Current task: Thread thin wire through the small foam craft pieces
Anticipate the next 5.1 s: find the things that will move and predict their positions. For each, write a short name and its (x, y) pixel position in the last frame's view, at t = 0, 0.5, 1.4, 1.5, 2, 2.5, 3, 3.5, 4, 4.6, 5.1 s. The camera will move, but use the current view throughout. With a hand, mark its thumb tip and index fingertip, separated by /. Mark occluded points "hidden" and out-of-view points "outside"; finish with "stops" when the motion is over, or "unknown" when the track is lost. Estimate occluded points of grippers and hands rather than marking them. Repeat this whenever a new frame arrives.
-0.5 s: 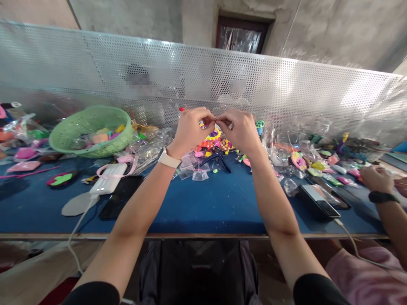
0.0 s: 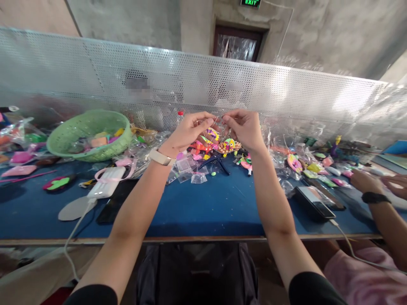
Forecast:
leaf-shaped wire frame: (218, 119) (218, 118) (218, 113) (216, 114) (217, 118) (215, 124) (209, 135) (218, 188) stops
dark blue cutting pliers: (216, 160) (216, 160) (216, 160) (216, 160) (216, 160) (216, 160) (216, 160) (216, 160) (216, 160) (220, 151) (223, 108)
left hand: (219, 119)/(220, 125) (214, 110)/(215, 119) (206, 105)/(207, 115) (210, 111)/(207, 118) (210, 121)/(209, 121) (207, 125)/(205, 126) (204, 136)/(202, 135) (172, 158)/(172, 154) (167, 157)/(165, 152) (161, 155)/(161, 150) (172, 126)/(170, 131)
right hand: (220, 114)/(222, 121) (220, 116)/(220, 118) (232, 104)/(227, 116) (230, 107)/(226, 117) (228, 109)/(226, 116) (222, 122)/(226, 123) (214, 133)/(220, 132) (214, 171)/(220, 171) (219, 171)/(224, 169) (227, 154)/(234, 154) (225, 117)/(222, 117)

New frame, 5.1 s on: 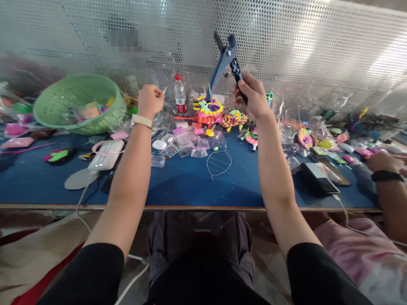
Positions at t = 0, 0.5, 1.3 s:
dark blue cutting pliers: (227, 59) (218, 79) (220, 80)
thin wire strand: (163, 92) (180, 81) (160, 100)
left hand: (166, 93)/(164, 99) (183, 85)/(178, 94) (161, 95)/(161, 98)
right hand: (229, 78)/(226, 79) (216, 91)/(220, 93) (213, 89)/(216, 96)

